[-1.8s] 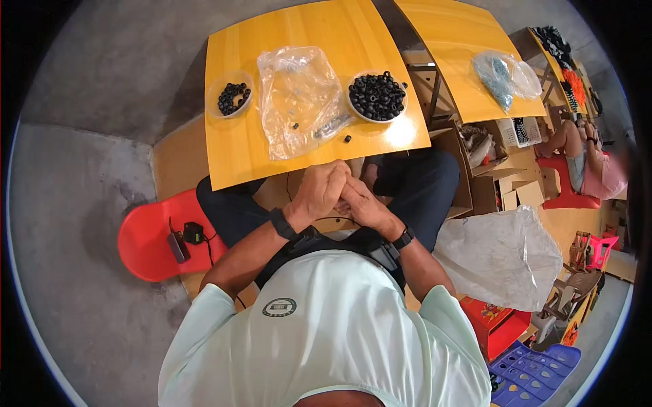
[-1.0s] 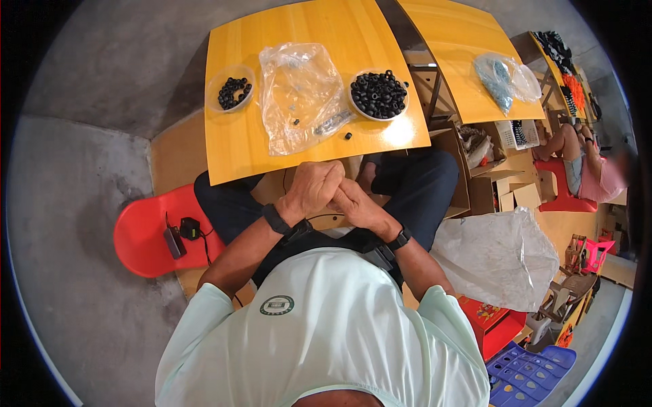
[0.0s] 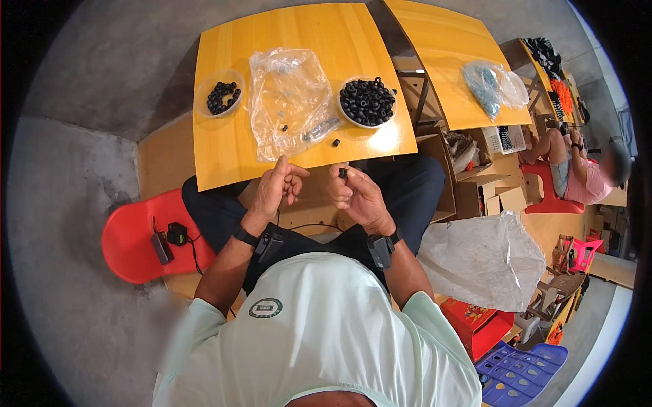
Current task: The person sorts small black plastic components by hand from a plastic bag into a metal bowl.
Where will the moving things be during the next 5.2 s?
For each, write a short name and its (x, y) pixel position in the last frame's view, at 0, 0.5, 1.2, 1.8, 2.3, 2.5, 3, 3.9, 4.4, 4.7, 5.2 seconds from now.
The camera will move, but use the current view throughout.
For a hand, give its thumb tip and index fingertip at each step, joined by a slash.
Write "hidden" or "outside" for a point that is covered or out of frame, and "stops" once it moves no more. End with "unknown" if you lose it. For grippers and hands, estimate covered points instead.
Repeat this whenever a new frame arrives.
clear plastic bag: (289, 103) (289, 103) (289, 103) (289, 103) (289, 103) (289, 103) (289, 103) (289, 103) (289, 103) (293, 99) (290, 80)
small black plastic component: (342, 173) (408, 163) hidden hidden hidden hidden hidden hidden hidden hidden hidden
small black plastic component: (336, 142) (336, 142) (336, 142) (332, 144) (322, 166) (325, 174) (311, 180) (329, 189) (331, 190) (335, 190) (337, 187)
left hand: (280, 156)/(306, 177) (293, 167)/(307, 183) (324, 161)/(321, 156) (333, 149)/(332, 142) (320, 175)/(323, 163) (322, 180)/(326, 167) (318, 184)/(321, 172) (284, 97)/(285, 96) (273, 96)/(276, 94) (285, 70)/(295, 61) (276, 67)/(275, 63)
right hand: (350, 169)/(335, 175) (419, 165)/(400, 159) (448, 172)/(445, 173) (373, 164)/(367, 159) (329, 175)/(325, 166) (333, 176)/(326, 169) (325, 174)/(318, 177) (339, 185)/(333, 188) stops

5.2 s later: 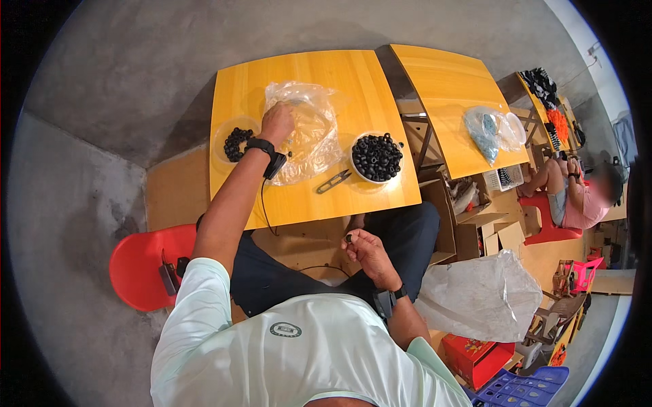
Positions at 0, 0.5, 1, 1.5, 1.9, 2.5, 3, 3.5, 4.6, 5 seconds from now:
left hand: (290, 116)/(289, 110) (292, 119)/(295, 110) (287, 121)/(289, 121) (295, 136)/(292, 136) (290, 140)/(289, 141) (298, 143)/(297, 143) (329, 234)/(330, 233) (332, 241)/(338, 235) (283, 157)/(287, 153) (285, 158)/(287, 157)
right hand: (352, 236)/(347, 238) (353, 238)/(348, 240) (351, 238)/(346, 240) (349, 235)/(344, 235) (344, 237)/(339, 239) (345, 236)/(339, 237) (345, 234)/(336, 232) (343, 236)/(333, 233) (360, 233)/(349, 235) (359, 233)/(347, 235)

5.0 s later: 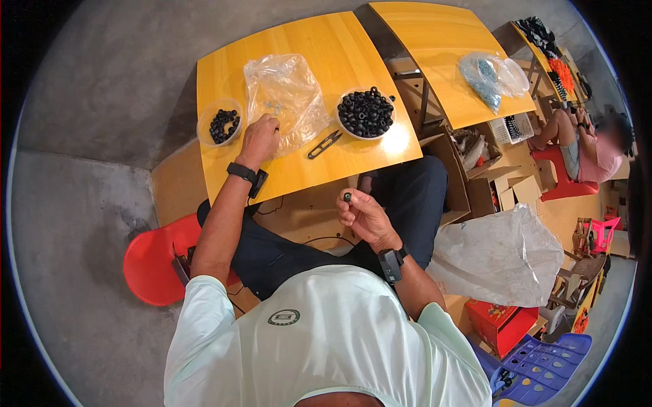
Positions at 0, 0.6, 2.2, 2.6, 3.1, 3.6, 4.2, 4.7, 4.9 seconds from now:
small black plastic component: (347, 196) (338, 200) (333, 208) (332, 207) (329, 206) (329, 205) stops
small black plastic component: (277, 129) hidden hidden hidden hidden (321, 204) (321, 209) hidden hidden
left hand: (274, 130)/(276, 129) (309, 187)/(314, 178) (323, 212)/(323, 205) (315, 209)/(319, 201) (320, 211)/(324, 201) (318, 208)/(321, 200) (320, 212)/(323, 203) stops
right hand: (356, 195)/(344, 198) (347, 198)/(336, 200) (342, 205)/(328, 207) (337, 205)/(326, 203) (336, 206)/(324, 201) (336, 204)/(325, 203) (333, 207)/(323, 207) (330, 205)/(320, 200) (328, 207)/(319, 202)

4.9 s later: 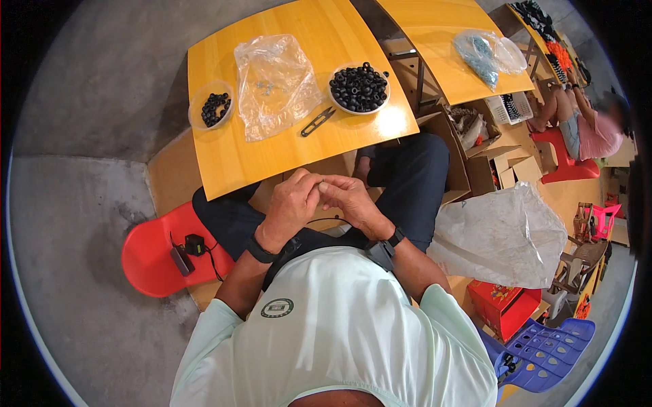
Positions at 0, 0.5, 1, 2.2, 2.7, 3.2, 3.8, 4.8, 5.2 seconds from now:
small black plastic component: (319, 183) hidden hidden (327, 181) (326, 180) (323, 183) (339, 163) (467, 143) hidden
left hand: (316, 188)/(319, 179) (322, 190)/(324, 182) (322, 184)/(321, 169) (335, 193)/(338, 163) (333, 192)/(337, 164) (330, 192)/(334, 165) (310, 181)/(323, 167) (297, 185)/(311, 181) (304, 188)/(313, 185)
right hand: (323, 184)/(314, 180) (325, 187)/(314, 184) (329, 180)/(317, 178) (328, 193)/(320, 179) (325, 192)/(318, 178) (320, 192)/(315, 182) (349, 164)/(329, 161) (472, 146)/(464, 137) (465, 160)/(472, 155)

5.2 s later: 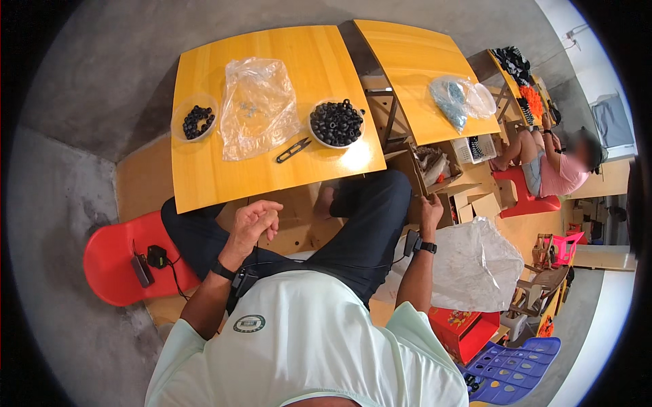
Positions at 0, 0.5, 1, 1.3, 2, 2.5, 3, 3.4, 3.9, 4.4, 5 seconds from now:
small black plastic component: (363, 111) (363, 111) (363, 111) hidden hidden hidden hidden hidden (355, 163) (349, 165) (341, 169)
left hand: (273, 213)/(281, 210) (269, 214)/(277, 212) (260, 213)/(267, 211) (271, 205)/(276, 202) (326, 142)/(328, 134) (313, 133)/(312, 125) (325, 137)/(321, 130) (331, 137)/(325, 132) (304, 134)/(302, 132) (261, 119)/(258, 116) (255, 124)/(253, 123)
right hand: (425, 194)/(432, 190) (376, 126)/(376, 121) (363, 114)/(364, 110) (360, 154)/(357, 154) (343, 160)/(342, 155) (351, 160)/(348, 159) (353, 161)/(347, 158) (352, 162)/(346, 159) (355, 166)/(348, 160) (350, 167)/(344, 164) (343, 172)/(335, 167)

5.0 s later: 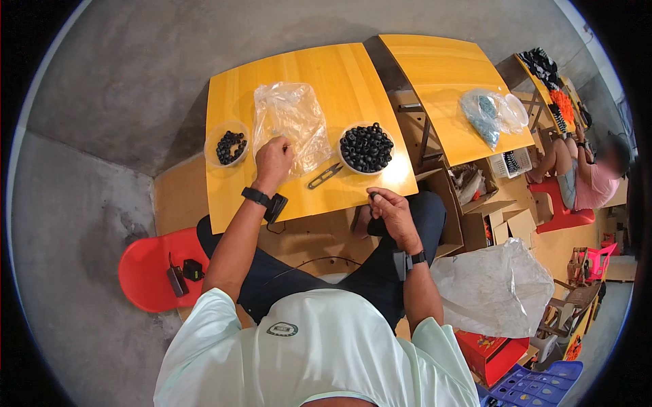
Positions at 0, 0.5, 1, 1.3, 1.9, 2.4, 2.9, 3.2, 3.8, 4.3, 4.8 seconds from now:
small black plastic component: (372, 195) (344, 210) (334, 217) (333, 222) (333, 223) (329, 223) (327, 224) (325, 225) (322, 229) (321, 231) hidden
left hand: (288, 147)/(286, 146) (326, 209)/(330, 203) (325, 225)/(325, 220) (326, 228)/(326, 223) (318, 224)/(323, 219) (324, 231)/(328, 224) (312, 227)/(318, 216) (315, 230)/(320, 221) (314, 232)/(321, 224) stops
right hand: (375, 196)/(368, 191) (349, 211)/(338, 205) (338, 220)/(330, 213) (336, 225)/(327, 219) (340, 224)/(326, 222) (335, 222)/(320, 220) (334, 224)/(320, 222) (330, 227)/(318, 221) (328, 228)/(315, 223) stops

